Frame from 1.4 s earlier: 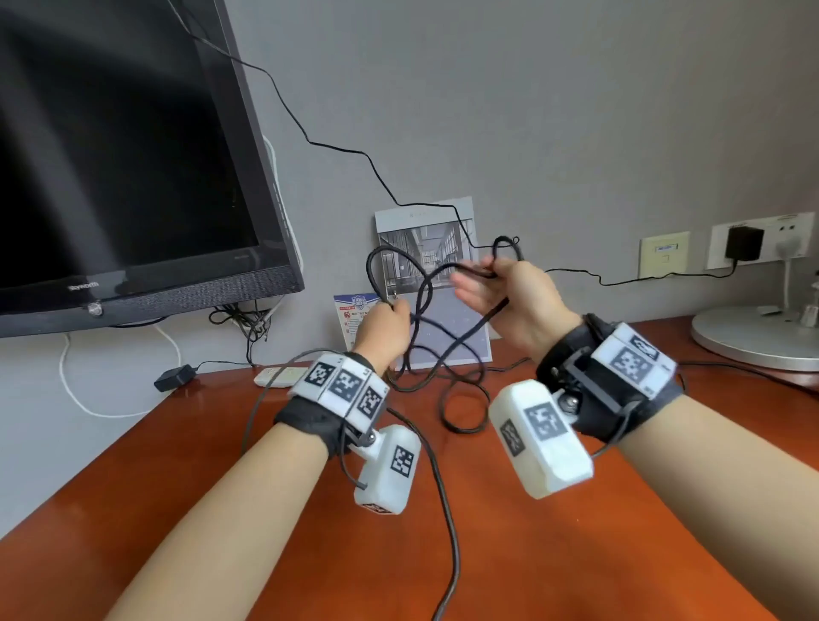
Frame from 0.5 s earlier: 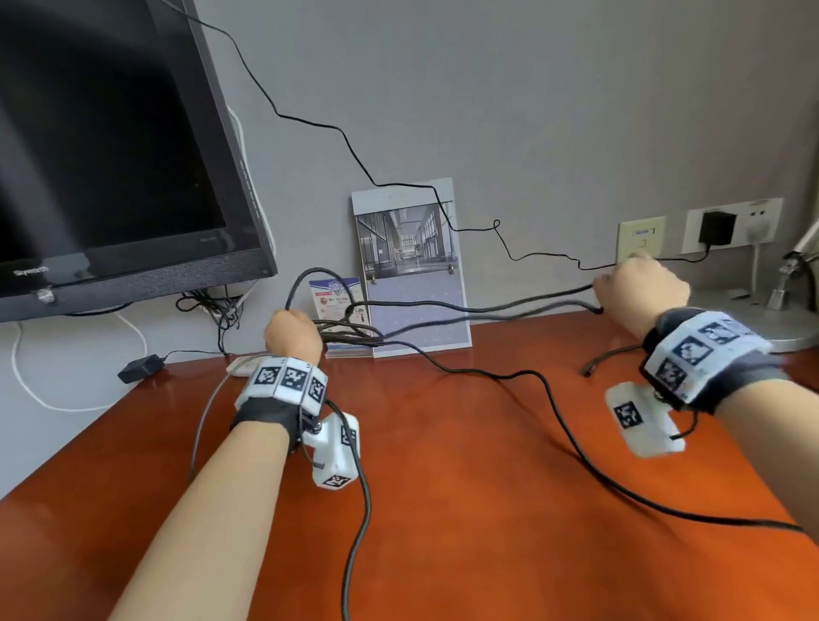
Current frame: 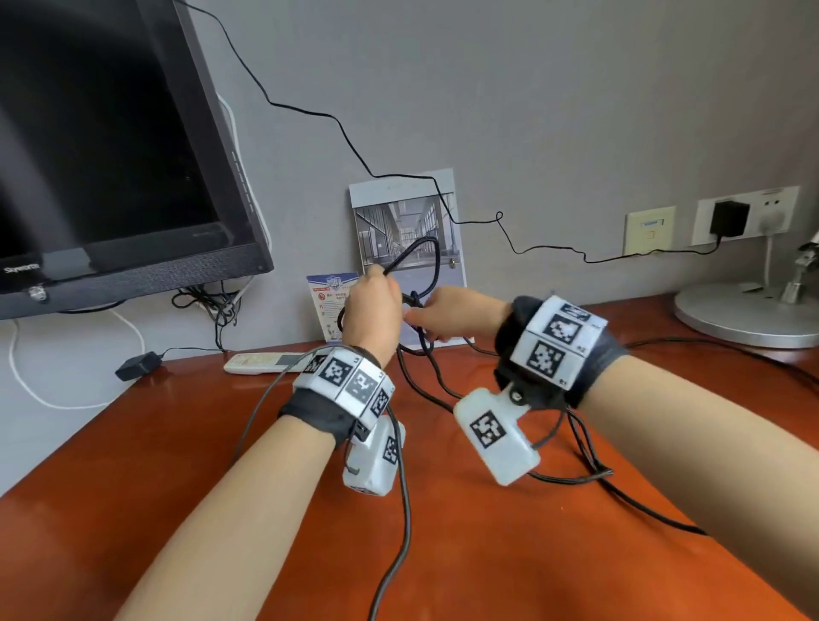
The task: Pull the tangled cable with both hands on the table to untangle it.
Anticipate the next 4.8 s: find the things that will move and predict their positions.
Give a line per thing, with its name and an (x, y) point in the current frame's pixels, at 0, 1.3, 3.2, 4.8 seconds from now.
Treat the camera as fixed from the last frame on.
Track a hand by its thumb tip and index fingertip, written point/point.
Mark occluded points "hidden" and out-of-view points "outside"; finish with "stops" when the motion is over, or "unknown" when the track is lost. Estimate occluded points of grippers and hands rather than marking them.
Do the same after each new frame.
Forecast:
long black cable: (429, 355) (489, 405) (486, 360) hidden
left hand: (377, 270)/(376, 279) (272, 315)/(270, 328) (290, 307)/(285, 316) unknown
right hand: (410, 310)/(433, 335) (709, 291)/(712, 293) (720, 281)/(737, 294) unknown

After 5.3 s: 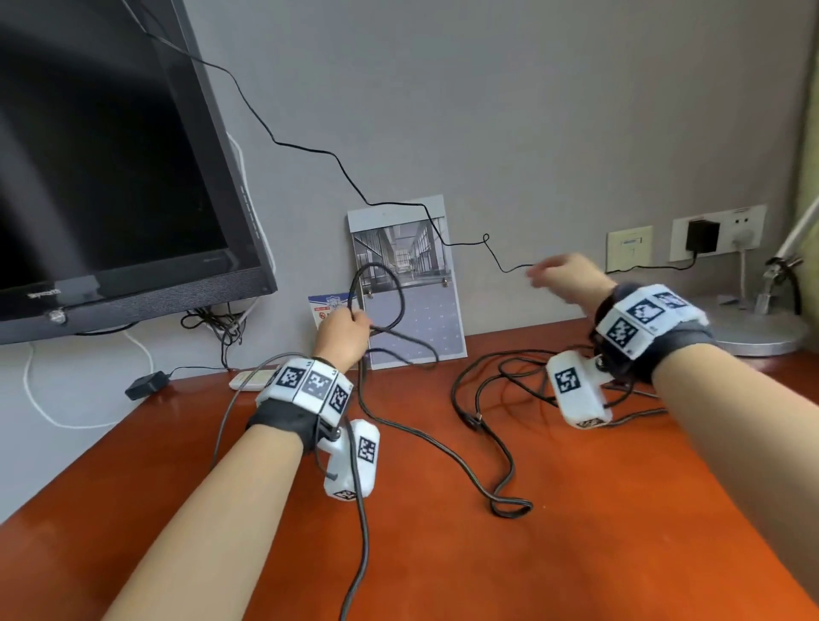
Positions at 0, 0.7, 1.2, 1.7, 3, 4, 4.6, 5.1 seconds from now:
long black cable: (475, 420) (389, 362) (390, 387) (420, 325) (397, 359) (409, 419) (420, 338) (441, 355)
left hand: (355, 310)/(361, 325) (381, 298)/(385, 266) (374, 329)/(382, 299) (370, 312)/(377, 293) (360, 319)/(351, 337) (378, 277)/(383, 280) (231, 315)/(247, 301) unknown
right hand: (535, 282)/(532, 280) (376, 318)/(387, 334) (409, 317)/(409, 327) (462, 281)/(469, 296) (466, 278)/(448, 266) (427, 318)/(429, 319) (474, 306)/(466, 318) (411, 401)/(415, 363)

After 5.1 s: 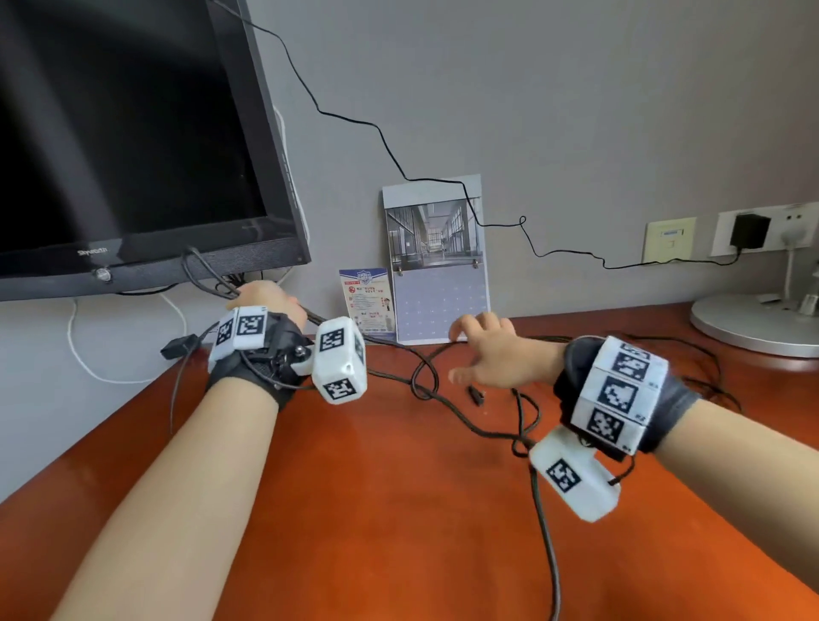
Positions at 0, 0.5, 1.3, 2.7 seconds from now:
long black cable: (475, 331) (496, 349) (437, 365) (491, 412)
right hand: (444, 374)/(448, 338) (399, 380)/(417, 391) (469, 307)/(464, 321) (574, 380)/(567, 383)

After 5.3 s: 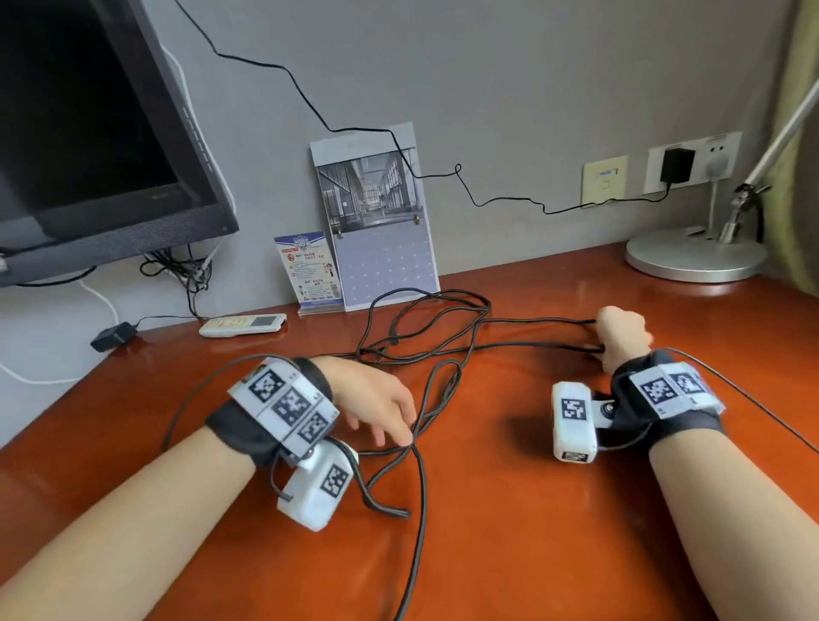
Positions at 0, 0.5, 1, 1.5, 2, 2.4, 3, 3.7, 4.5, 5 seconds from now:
long black cable: (442, 352) (404, 363) (385, 366) (387, 365) (379, 369) (414, 365) (409, 362) (369, 386) (355, 344) (341, 353)
left hand: (412, 440)/(412, 429) (415, 505)/(385, 484) (384, 487)/(377, 494) (367, 478)/(365, 499) (369, 482)/(365, 502) (352, 487)/(347, 515) (331, 430)/(339, 455) (342, 420)/(339, 456) (349, 233)/(358, 250) (323, 87)/(333, 110)
right hand: (590, 314)/(604, 317) (423, 385)/(409, 401) (440, 472)/(422, 474) (425, 340)/(433, 356) (424, 473)/(421, 476) (468, 263)/(461, 261) (546, 273)/(547, 226) (359, 336)/(361, 341) (365, 160)/(361, 175) (308, 192)/(322, 207)

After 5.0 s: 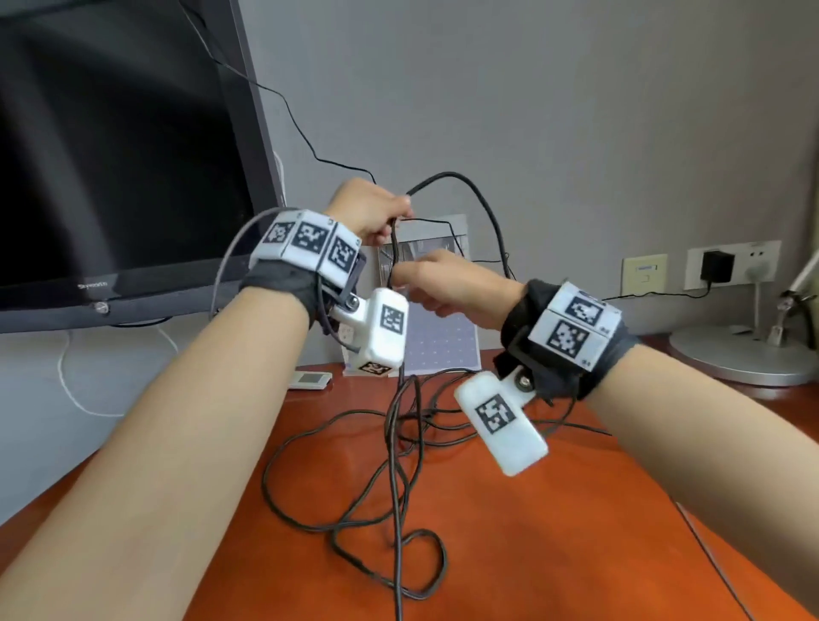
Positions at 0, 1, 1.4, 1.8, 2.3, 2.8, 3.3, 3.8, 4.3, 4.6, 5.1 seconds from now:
long black cable: (399, 423) (420, 403) (424, 410) (440, 418) (432, 424) (444, 431) (445, 423) (431, 428) (432, 428) (462, 428) (434, 442)
left hand: (409, 196)/(414, 214) (443, 240)/(450, 237) (430, 301)/(436, 315) (456, 332)/(450, 339) (436, 254)/(439, 258) (454, 336)/(462, 348) (437, 245)/(443, 254) (419, 312)/(429, 330) (384, 346)/(390, 344) (382, 372)/(387, 369) (382, 410)/(386, 402)
right hand: (390, 279)/(401, 293) (421, 300)/(427, 301) (454, 237)/(456, 237) (489, 237)/(488, 237) (424, 320)/(430, 324) (464, 219)/(466, 223) (424, 319)/(421, 324) (456, 262)/(453, 257) (523, 328)/(514, 332) (520, 402)/(556, 390) (443, 395)/(423, 391)

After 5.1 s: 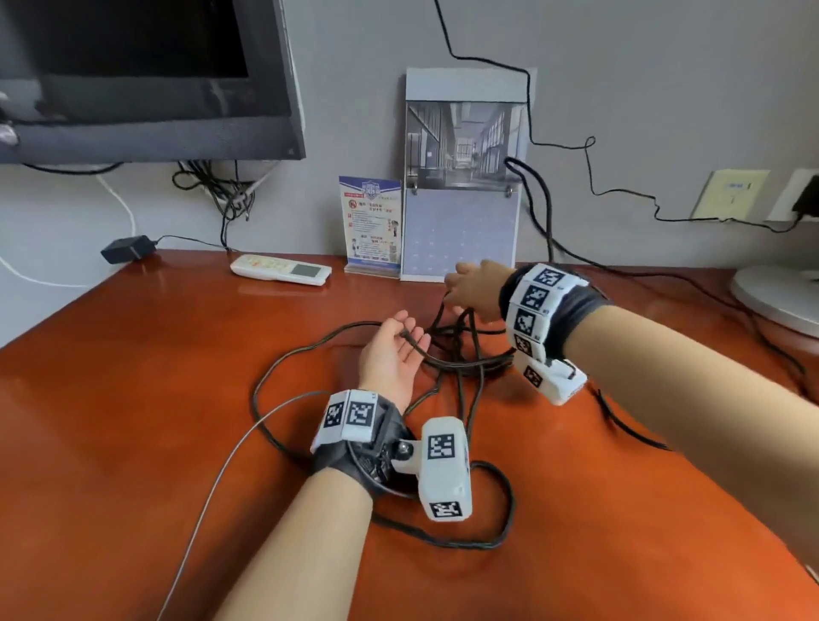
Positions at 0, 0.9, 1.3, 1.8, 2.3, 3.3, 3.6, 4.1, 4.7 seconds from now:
long black cable: (461, 366) (532, 365) (695, 436) outside (743, 487) outside outside outside outside
left hand: (402, 323)/(410, 314) (403, 279)/(417, 270) (735, 143)/(793, 127) outside (705, 85)/(746, 55) outside outside outside outside
right hand: (476, 311)/(449, 304) (738, 84)/(745, 77) outside outside outside outside outside outside outside

